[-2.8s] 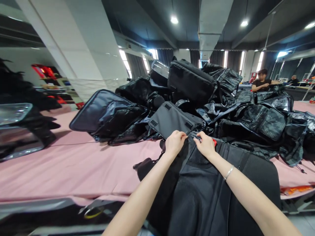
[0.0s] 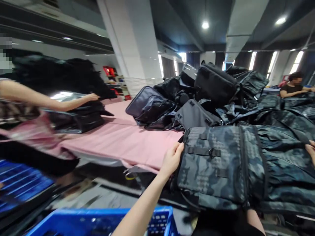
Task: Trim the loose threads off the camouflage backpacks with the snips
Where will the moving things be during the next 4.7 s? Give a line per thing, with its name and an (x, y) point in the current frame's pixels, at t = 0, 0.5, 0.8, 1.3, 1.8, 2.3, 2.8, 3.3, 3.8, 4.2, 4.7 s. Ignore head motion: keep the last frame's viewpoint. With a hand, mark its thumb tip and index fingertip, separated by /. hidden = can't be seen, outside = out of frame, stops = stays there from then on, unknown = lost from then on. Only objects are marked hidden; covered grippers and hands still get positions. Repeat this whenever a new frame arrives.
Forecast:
camouflage backpack with black back panel: (244, 167) (250, 165) (249, 166) (241, 164) (238, 166) (238, 166) (239, 167) (240, 168) (235, 166) (233, 168) (236, 166)
red-handled thread snips: hidden (306, 142) (282, 140) (218, 135) (208, 146) (207, 142) (237, 149) (230, 149) (231, 149) (230, 151) (223, 153)
left hand: (183, 144)/(181, 152) (187, 146)/(190, 142) (192, 149)/(193, 146) (184, 146)/(185, 148) (184, 149)/(185, 152) (178, 146)/(179, 147) (178, 143)/(179, 145) (212, 153)/(211, 153) (211, 152)/(210, 153) (207, 148)/(206, 153) (204, 148)/(203, 154)

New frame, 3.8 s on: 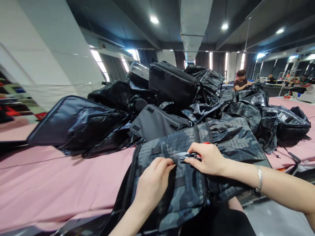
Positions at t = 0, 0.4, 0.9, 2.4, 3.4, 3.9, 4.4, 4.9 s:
camouflage backpack with black back panel: (199, 170) (197, 173) (200, 171) (200, 167) (197, 168) (208, 162) (191, 192) (203, 206)
red-handled thread snips: (193, 154) (192, 157) (185, 161) (181, 155) (174, 156) (178, 149) (209, 128) (188, 135)
left hand: (171, 165)/(172, 166) (166, 162)/(166, 168) (161, 164)/(162, 171) (160, 167)/(163, 162) (146, 174)/(148, 176) (147, 228)/(134, 209) unknown
right hand: (186, 161)/(189, 156) (185, 163)/(188, 158) (179, 168)/(183, 164) (177, 159)/(180, 156) (170, 162)/(173, 161) (169, 154)/(175, 152) (192, 130)/(199, 130) (186, 140)/(187, 143)

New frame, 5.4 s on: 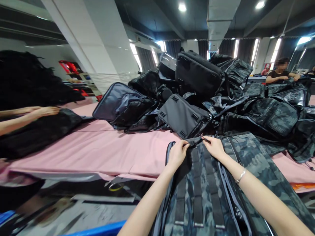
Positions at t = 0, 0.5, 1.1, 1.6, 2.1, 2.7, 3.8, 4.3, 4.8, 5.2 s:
camouflage backpack with black back panel: (221, 187) (229, 191) (232, 192) (232, 193) (227, 193) (231, 192) (231, 196) (229, 195) (225, 194) (214, 186)
red-handled thread snips: (206, 140) (211, 143) (213, 153) (213, 154) (229, 165) (253, 182) outside outside outside outside
left hand: (189, 143)/(189, 144) (187, 149)/(185, 152) (190, 152)/(185, 158) (191, 152)/(187, 158) (194, 145)/(193, 145) (195, 210)/(198, 210) outside outside outside unknown
right hand: (204, 140)/(200, 137) (207, 144)/(206, 140) (205, 157)/(202, 153) (205, 156)/(204, 153) unknown

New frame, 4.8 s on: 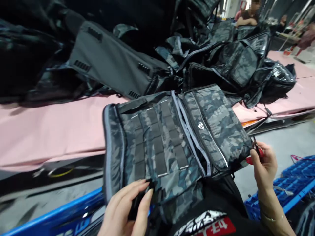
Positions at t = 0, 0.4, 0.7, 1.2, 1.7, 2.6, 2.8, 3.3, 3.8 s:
camouflage backpack with black back panel: (180, 144) (175, 141) (176, 140) (169, 146) (170, 144) (175, 147) (175, 147) (146, 138) (137, 131)
red-handled thread snips: (256, 151) (254, 160) (254, 160) (244, 163) (242, 155) (245, 154) (246, 154) (233, 137) (219, 127)
right hand: (250, 152)/(255, 143) (252, 152)/(247, 149) (250, 154)/(245, 151) (234, 161)/(236, 160) (234, 153)/(238, 154) (237, 153)/(239, 153) (237, 153)/(239, 153) (222, 132)/(230, 138) (204, 131)/(204, 122)

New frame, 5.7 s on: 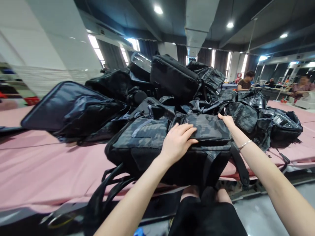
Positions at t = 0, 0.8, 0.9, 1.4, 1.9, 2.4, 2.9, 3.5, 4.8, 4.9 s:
red-handled thread snips: (225, 112) (226, 127) (220, 124) (221, 126) (224, 128) (225, 129) (212, 225) (213, 217) (218, 220) (218, 219)
left hand: (197, 141)/(195, 133) (187, 125)/(186, 127) (186, 129)/(185, 125) (206, 174)/(206, 174) outside (173, 223)/(183, 212) (193, 225)/(199, 221) (199, 229)/(198, 232) (194, 225)/(193, 232) (195, 225)/(193, 233)
right hand: (220, 115)/(221, 119) (219, 127)/(218, 122) (215, 126)/(214, 123) (215, 125)/(214, 126) (217, 126)/(217, 125) (218, 127)/(218, 124) (205, 227)/(195, 228) (208, 221)/(207, 216) (212, 226)/(208, 222) (213, 226)/(209, 224)

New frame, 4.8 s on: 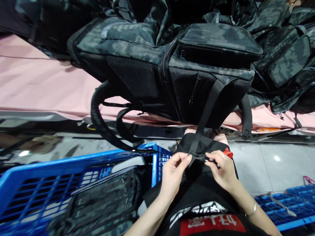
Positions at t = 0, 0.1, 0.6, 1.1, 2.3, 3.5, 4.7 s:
camouflage backpack with black back panel: (167, 69) (167, 69) (168, 68) (165, 67) hidden (171, 74) (170, 77)
red-handled thread snips: (214, 159) (214, 158) (215, 159) (220, 159) (236, 158) (217, 161) (216, 160)
left hand: (191, 158)/(190, 161) (192, 158)/(190, 162) (194, 157)/(194, 162) (207, 166)/(208, 166) unknown
right hand: (208, 161)/(205, 158) (208, 161)/(205, 159) (212, 162)/(209, 159) (210, 159)/(212, 165) (233, 157)/(233, 151) (211, 162)/(210, 154) (209, 161)/(206, 158)

